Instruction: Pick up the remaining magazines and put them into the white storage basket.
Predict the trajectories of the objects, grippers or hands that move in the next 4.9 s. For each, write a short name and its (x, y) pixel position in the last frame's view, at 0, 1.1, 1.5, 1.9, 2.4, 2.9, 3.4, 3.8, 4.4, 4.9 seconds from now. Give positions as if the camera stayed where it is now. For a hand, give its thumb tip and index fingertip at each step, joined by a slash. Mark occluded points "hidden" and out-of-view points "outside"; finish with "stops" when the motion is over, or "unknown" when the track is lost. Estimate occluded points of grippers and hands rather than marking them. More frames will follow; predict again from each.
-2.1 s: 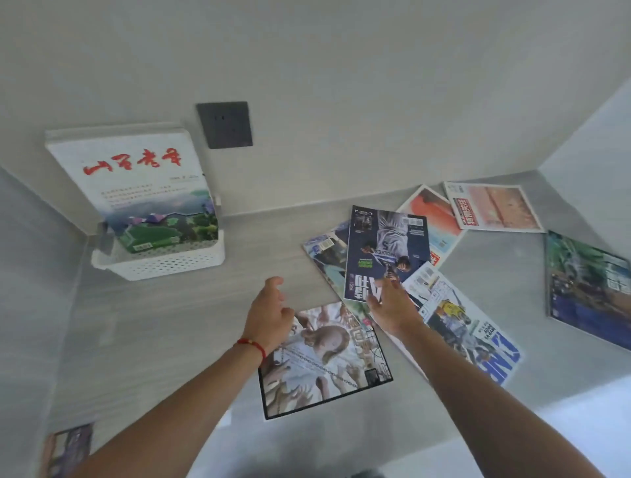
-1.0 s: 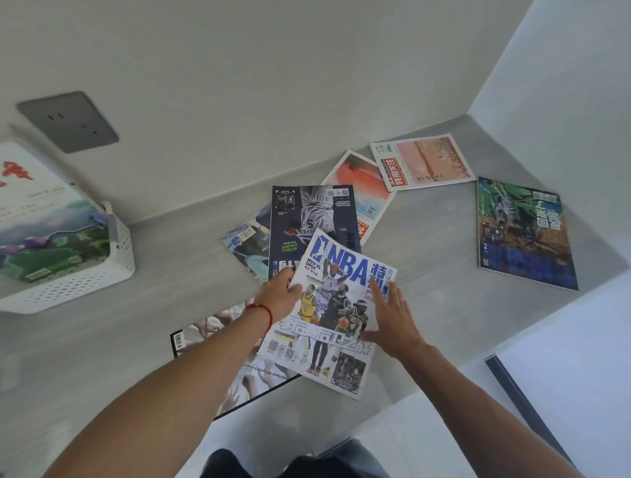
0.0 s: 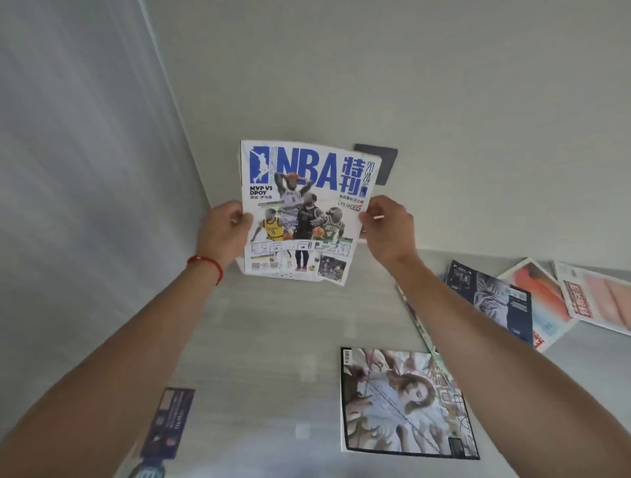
white NBA magazine: (304, 212) (288, 210) (277, 206) (277, 206) (277, 206) (277, 206) (277, 206) hidden hidden hidden
navy NBA magazine: (495, 301) (495, 301) (485, 319) (468, 331) (463, 389) (462, 405) (383, 322) (306, 207) (287, 207) (289, 214)
left hand: (248, 214)/(252, 221) (258, 252)/(268, 234) (375, 333)/(386, 319) (441, 346)/(455, 339) (460, 368)/(457, 327) (475, 358)/(472, 351) (355, 302)/(359, 292) (253, 224)/(252, 221) (239, 204)/(243, 211) (256, 232)/(242, 208)
right hand: (366, 217)/(360, 215) (377, 263)/(362, 255) (454, 349)/(488, 334) (461, 391)/(465, 357) (488, 418)/(492, 369) (508, 424)/(529, 376) (438, 332)/(437, 320) (359, 215)/(365, 226) (329, 201)/(326, 213) (324, 231)/(328, 219)

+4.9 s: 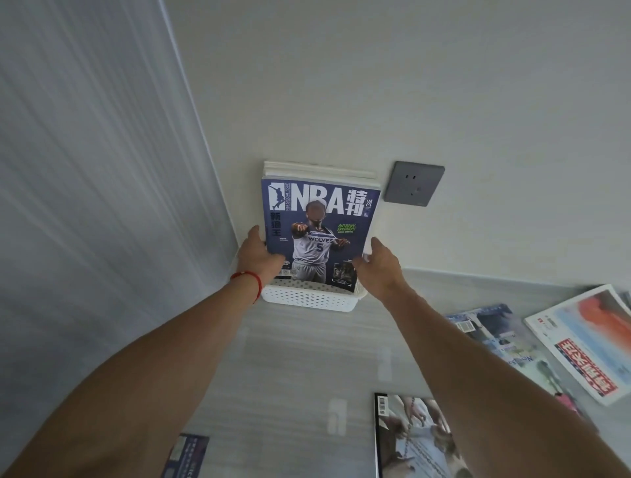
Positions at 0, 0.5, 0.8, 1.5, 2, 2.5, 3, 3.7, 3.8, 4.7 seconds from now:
navy NBA magazine: (315, 235) (289, 225) stops
green and brown NBA magazine: outside outside outside outside outside outside outside (464, 316) (412, 281) (312, 241)
left hand: (281, 259)/(266, 231) (487, 367)/(500, 311) outside outside outside outside outside (397, 310)/(404, 298) (340, 279)/(346, 272) (267, 231)/(262, 233)
right hand: (357, 258)/(361, 244) (538, 366)/(518, 354) outside outside outside outside outside (546, 344)/(545, 332) (490, 306)/(491, 303) (370, 243)/(362, 251)

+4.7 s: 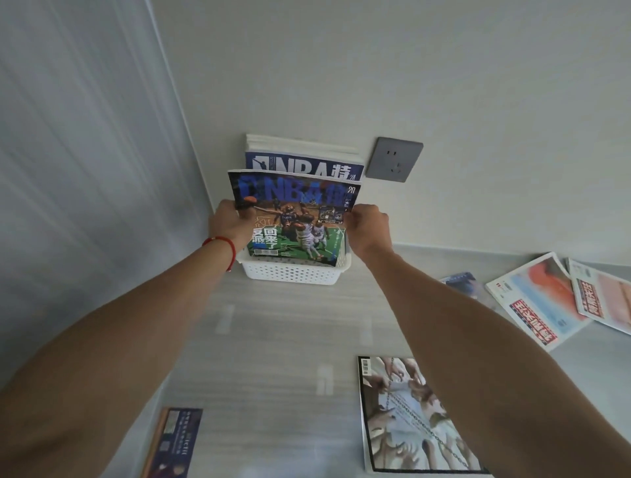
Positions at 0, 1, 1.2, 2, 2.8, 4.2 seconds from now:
green and brown NBA magazine: (296, 217) (335, 186) stops
magazine with woman and pink title: (460, 285) (496, 334) (505, 338) (483, 355) (519, 360) (294, 218)
black-bordered magazine with girl and hands: (416, 416) (431, 416) (433, 429) (373, 415) (376, 404) (376, 404)
left hand: (251, 206)/(245, 209) (408, 389)/(409, 353) (408, 405)/(404, 366) (382, 363)/(374, 338) (484, 317)/(480, 320) (250, 237)/(258, 238)
right hand: (353, 217)/(345, 225) (467, 394)/(465, 354) (470, 398)/(470, 361) (524, 411)/(497, 394) (544, 394)/(548, 381) (327, 240)/(325, 226)

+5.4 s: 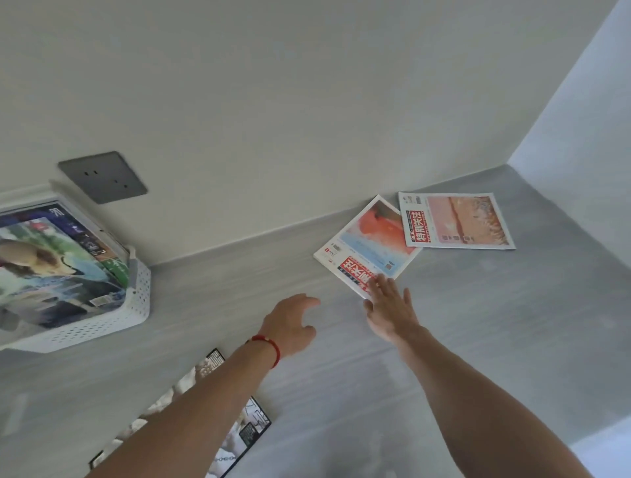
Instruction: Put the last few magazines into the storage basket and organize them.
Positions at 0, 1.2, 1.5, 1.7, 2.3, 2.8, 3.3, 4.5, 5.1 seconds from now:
white magazine with red and blue cover: (369, 244) (336, 338) (314, 339) (270, 319) (46, 261) (84, 275) (74, 270) (47, 275) (47, 275)
white magazine with pink and orange cover: (456, 220) (456, 220) (456, 220) (456, 220) (456, 220) (456, 220) (456, 220) (437, 247) (374, 313)
left hand: (307, 327)/(316, 298) (309, 354)/(307, 341) (280, 350)/(284, 321) (226, 345)/(223, 314) outside outside (7, 326)/(2, 304) (346, 308)/(350, 272) (354, 326)/(345, 310)
right hand: (366, 299)/(372, 279) (371, 334)/(379, 323) (349, 338)/(363, 333) (308, 319)/(306, 322) (58, 270)/(56, 279) (94, 270)/(82, 272) (145, 291)/(136, 284) (410, 280)/(423, 254) (390, 303)/(398, 291)

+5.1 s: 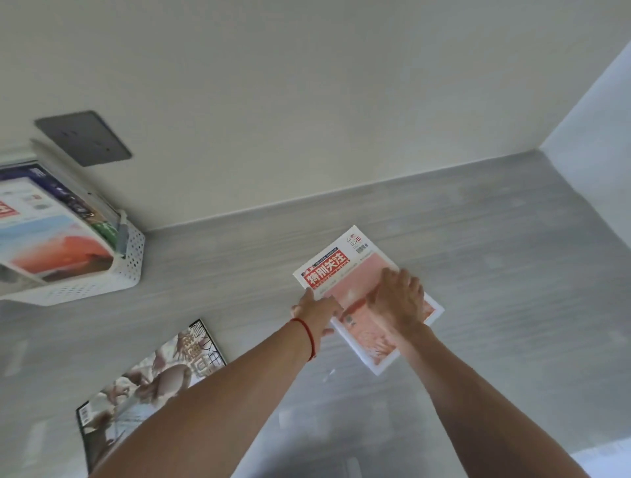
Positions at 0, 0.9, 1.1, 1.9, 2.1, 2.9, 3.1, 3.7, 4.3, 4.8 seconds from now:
white magazine with pink and orange cover: (367, 299) (227, 252) (145, 236) (125, 227) (114, 223) (80, 212) (80, 212) (80, 212) (80, 212) hidden
black-bordered magazine with girl and hands: (153, 394) (153, 394) (153, 394) (153, 394) (153, 394) (150, 413) (129, 378) outside (7, 230) (11, 242)
left hand: (335, 313)/(330, 295) (110, 288)/(104, 265) outside outside outside (118, 390)/(128, 370) (89, 377)/(88, 366) outside outside outside
right hand: (377, 292)/(389, 281) (222, 277)/(216, 281) (110, 257)/(104, 264) (85, 236)/(74, 246) (87, 248)/(76, 245) (203, 375)/(209, 333) (199, 341)/(231, 317) (34, 238)/(44, 242) (78, 231)/(78, 240) (62, 260)/(66, 240)

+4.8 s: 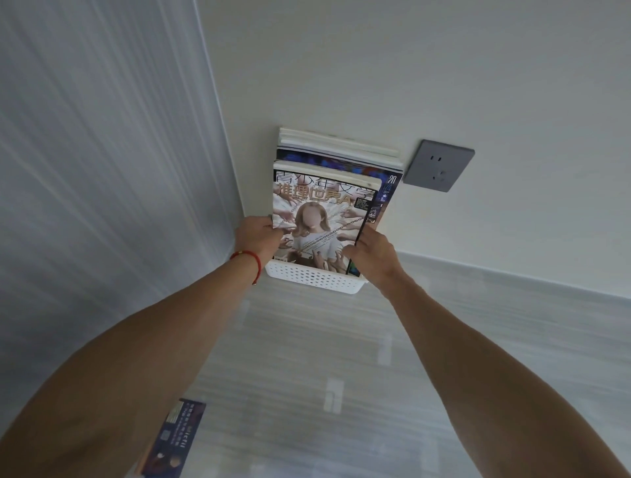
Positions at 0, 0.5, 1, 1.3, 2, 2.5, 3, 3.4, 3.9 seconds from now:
green and brown NBA magazine: (386, 195) (385, 199) (386, 204) (383, 231) (333, 353) (227, 432) (62, 447) (76, 430) (88, 394)
black-bordered magazine with girl and hands: (318, 221) (318, 221) (321, 231) (316, 265) (265, 405) outside (164, 469) (168, 461) (168, 442)
white storage basket: (314, 279) (315, 277) (317, 290) (314, 330) outside outside outside outside outside
magazine stack with white and green landscape cover: (340, 146) (340, 146) (339, 148) (331, 175) (230, 321) (66, 476) outside outside outside
left hand: (273, 236)/(280, 242) (301, 233)/(288, 209) (303, 238)/(289, 221) (298, 271)/(273, 248) (239, 444)/(195, 412) outside outside outside outside
right hand: (346, 253)/(345, 235) (345, 237)/(368, 225) (343, 241)/(365, 230) (344, 276)/(363, 259) (307, 398)/(317, 361) (240, 462)/(232, 417) (189, 440)/(170, 395) (220, 393)/(217, 392) (205, 368)/(207, 358)

